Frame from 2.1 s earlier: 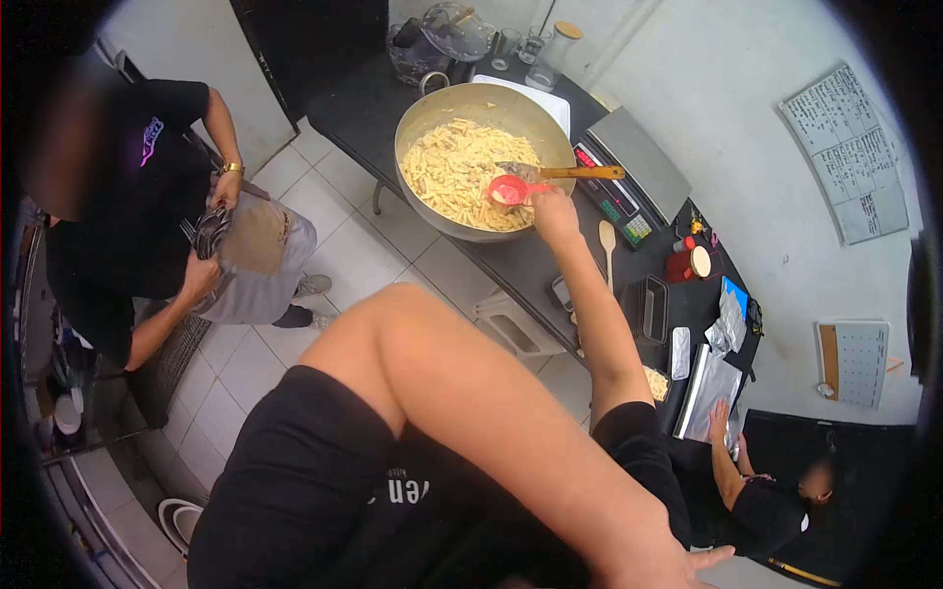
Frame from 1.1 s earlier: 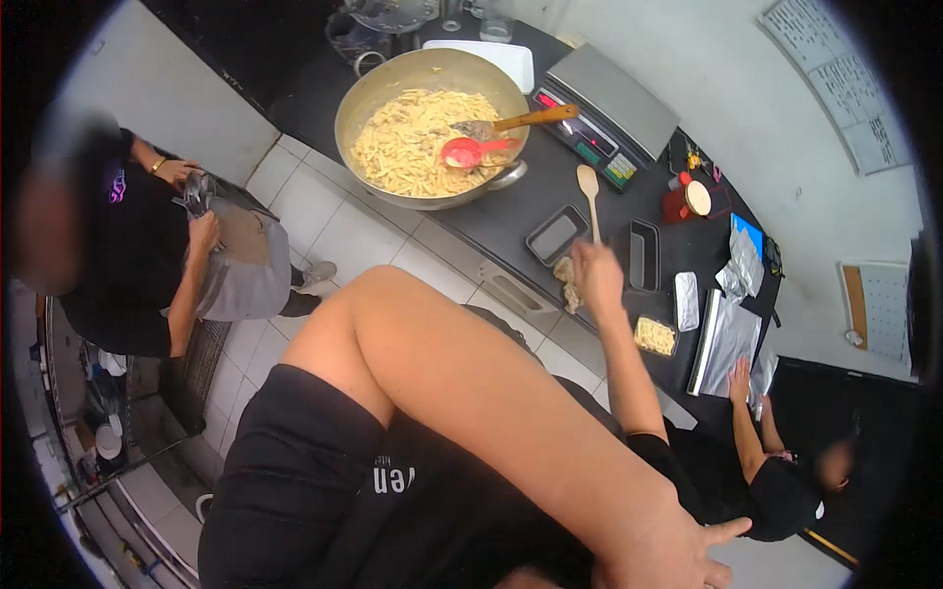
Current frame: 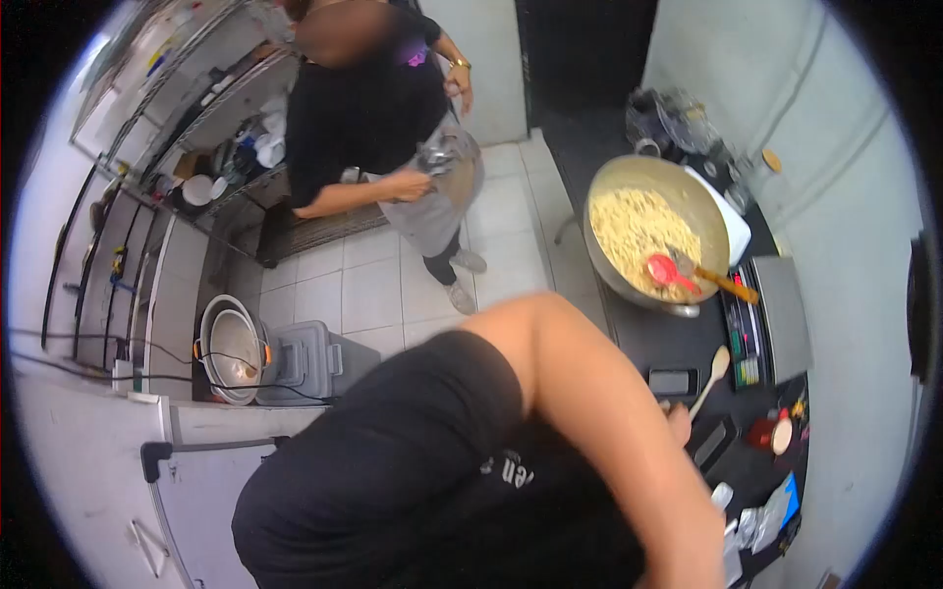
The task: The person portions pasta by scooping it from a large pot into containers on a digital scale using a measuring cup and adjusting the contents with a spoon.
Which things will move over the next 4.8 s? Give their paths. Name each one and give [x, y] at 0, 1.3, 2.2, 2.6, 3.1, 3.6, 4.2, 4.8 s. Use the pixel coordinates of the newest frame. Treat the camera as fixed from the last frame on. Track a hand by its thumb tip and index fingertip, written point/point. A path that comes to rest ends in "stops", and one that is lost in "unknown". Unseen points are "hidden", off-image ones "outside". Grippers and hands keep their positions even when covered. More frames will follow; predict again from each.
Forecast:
crumpled beige rag: hidden [665, 423] [714, 452] [732, 469] [729, 434] [724, 440] [705, 457] [674, 415]
small dark loaf pan: [712, 446] [712, 446] [717, 442] [732, 428] [696, 338] [705, 341] stops
small dark loaf pan: hidden hidden hidden hidden [733, 441] [721, 450] [721, 448] [789, 345]
left hand: outside [723, 398]/[724, 398] [732, 419]/[740, 418] [742, 399]/[750, 396] [674, 341]/[672, 327] [732, 425]/[740, 421] [727, 434]/[736, 432] [779, 323]/[778, 319]
right hand: [663, 409]/[668, 413] [647, 415]/[661, 414] [706, 446]/[707, 451] [745, 463]/[734, 464] [716, 419]/[725, 430] [694, 429]/[726, 435] [696, 457]/[703, 464] [654, 432]/[669, 414]

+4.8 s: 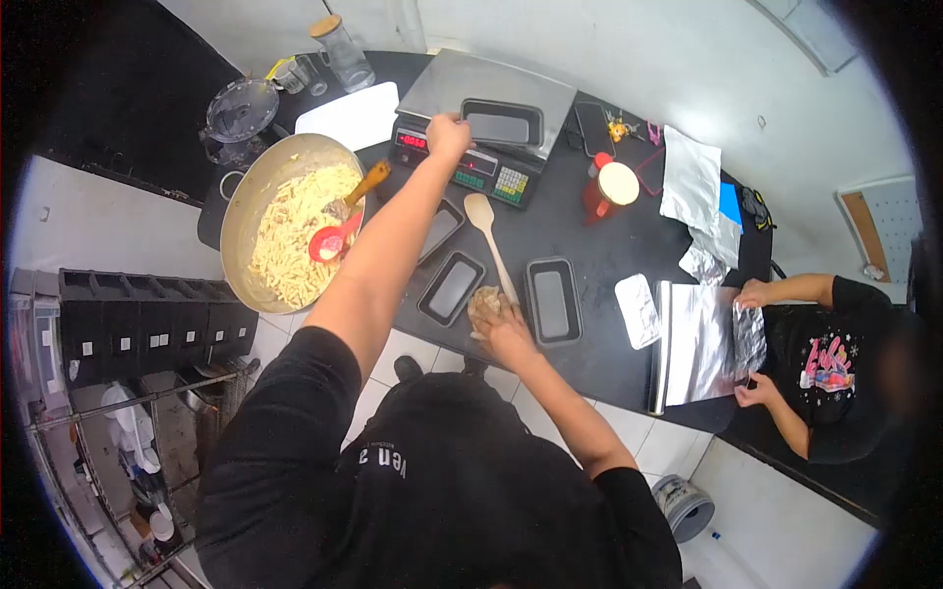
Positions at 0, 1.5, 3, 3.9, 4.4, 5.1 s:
red measuring cup: [327, 243] [328, 244] [286, 199] [269, 201] [267, 193] [372, 76]
small dark loaf pan: [501, 124] [499, 92] stops
left hand: [468, 123]/[466, 119] [215, 240]/[213, 234] [214, 244]/[222, 236] [216, 243]/[223, 235] [218, 242]/[226, 234] [237, 146]/[221, 127]
right hand: [482, 345]/[474, 318] [334, 237]/[340, 227] [284, 203]/[289, 209] [275, 207]/[275, 218] [274, 198]/[275, 206] [403, 79]/[404, 90]

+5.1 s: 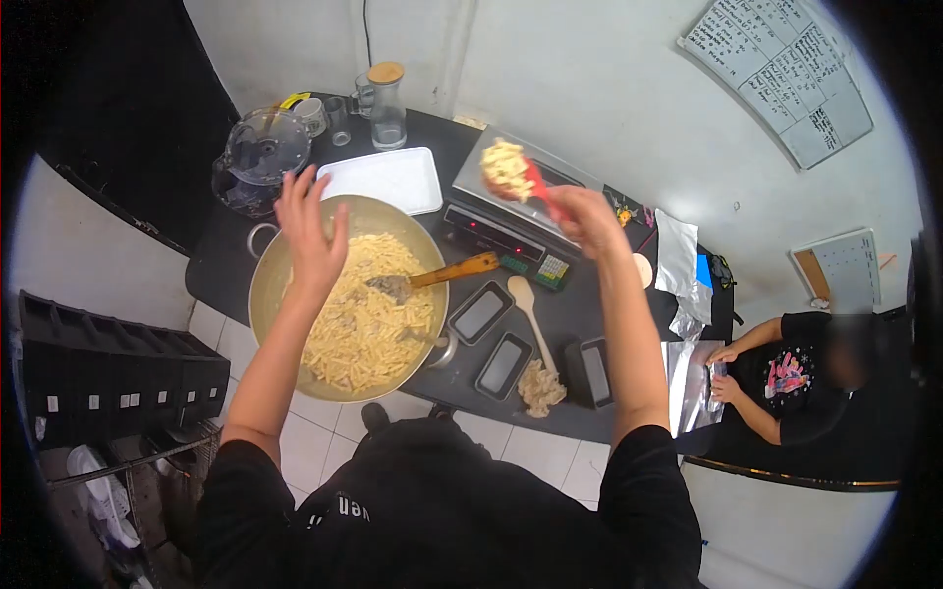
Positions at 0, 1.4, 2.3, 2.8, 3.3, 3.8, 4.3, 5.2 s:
red measuring cup: [511, 172] [578, 175] [348, 258] [328, 271] [338, 266] [372, 295] [379, 282] [402, 264]
left hand: [339, 205]/[323, 174] [314, 248]/[314, 228] [254, 319]/[246, 298] [257, 317]/[248, 294] [254, 318]/[247, 295] [254, 318]/[248, 295] [252, 318]/[243, 296] [251, 314]/[251, 302]
right hand: [554, 191]/[545, 198] [594, 203]/[591, 192] [349, 265]/[358, 266] [336, 274]/[338, 274] [354, 274]/[356, 276] [391, 303]/[392, 299] [407, 299]/[400, 296] [438, 272]/[428, 271]

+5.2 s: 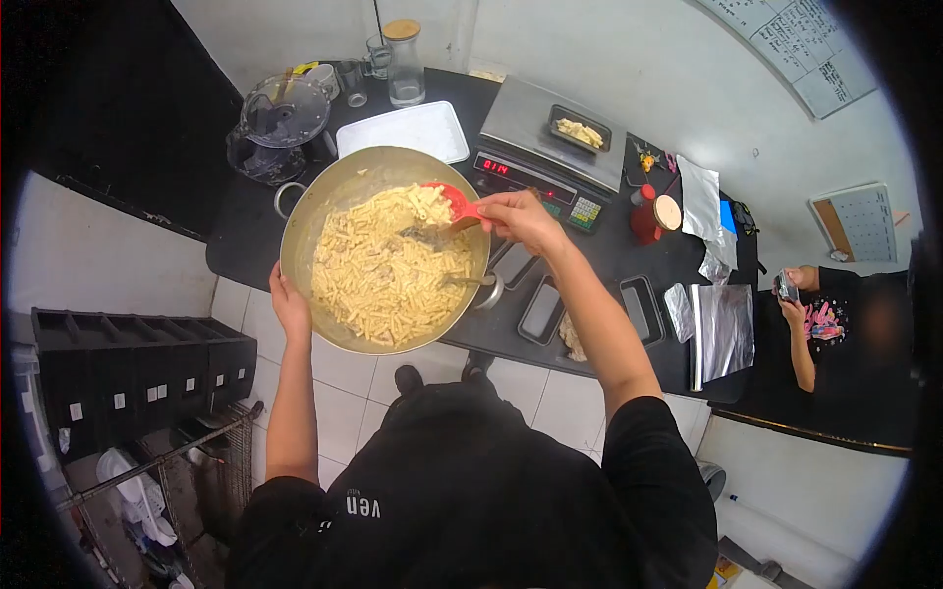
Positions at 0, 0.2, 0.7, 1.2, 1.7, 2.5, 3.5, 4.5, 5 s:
red measuring cup: [443, 203] [496, 154] [597, 110] [594, 115] [601, 116] [610, 89] [358, 218] [403, 220] [428, 216]
right hand: [481, 209]/[470, 209] [543, 164]/[531, 166] [610, 125]/[612, 119] [616, 136]/[611, 127] [624, 142]/[618, 128] [618, 115]/[614, 111] [363, 233]/[371, 227] [429, 230]/[428, 226] [463, 224]/[459, 223]

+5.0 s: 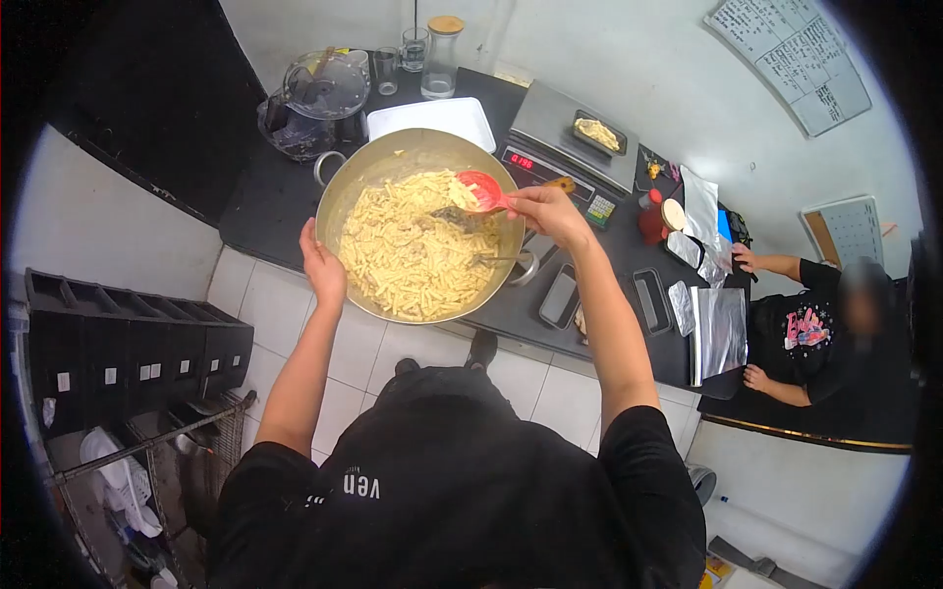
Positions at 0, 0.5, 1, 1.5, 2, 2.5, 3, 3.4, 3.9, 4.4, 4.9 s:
red measuring cup: [477, 191] [608, 115] [609, 115] [618, 122] [538, 92] [391, 187] [415, 184] [395, 198] [404, 195] [420, 206] [416, 203]
right hand: [511, 201]/[505, 201] [632, 140]/[627, 135] [623, 134]/[620, 129] [632, 144]/[630, 136] [571, 115]/[563, 116] [414, 188]/[410, 188] [438, 185]/[436, 182] [413, 202]/[415, 199] [431, 191]/[427, 189] [440, 207]/[441, 204] [436, 209]/[434, 205]

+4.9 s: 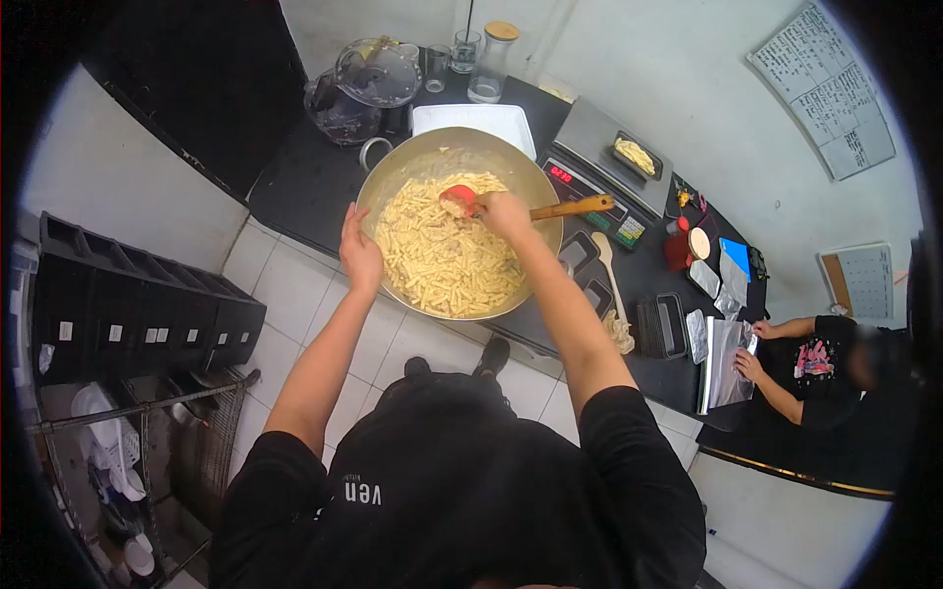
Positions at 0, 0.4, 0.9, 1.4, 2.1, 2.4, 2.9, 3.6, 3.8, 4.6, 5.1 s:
red measuring cup: [458, 200] [439, 217] [432, 206] [443, 215] [453, 215] [506, 174] [679, 140] [665, 149] [670, 150] [599, 105] [439, 190]
right hand: [477, 209]/[475, 205] [466, 216]/[461, 211] [458, 212]/[454, 206] [468, 216]/[465, 211] [478, 217]/[476, 218] [543, 183]/[536, 182] [697, 158]/[692, 156] [677, 165]/[675, 162] [681, 168]/[679, 164] [626, 127]/[622, 126] [454, 195]/[460, 196]

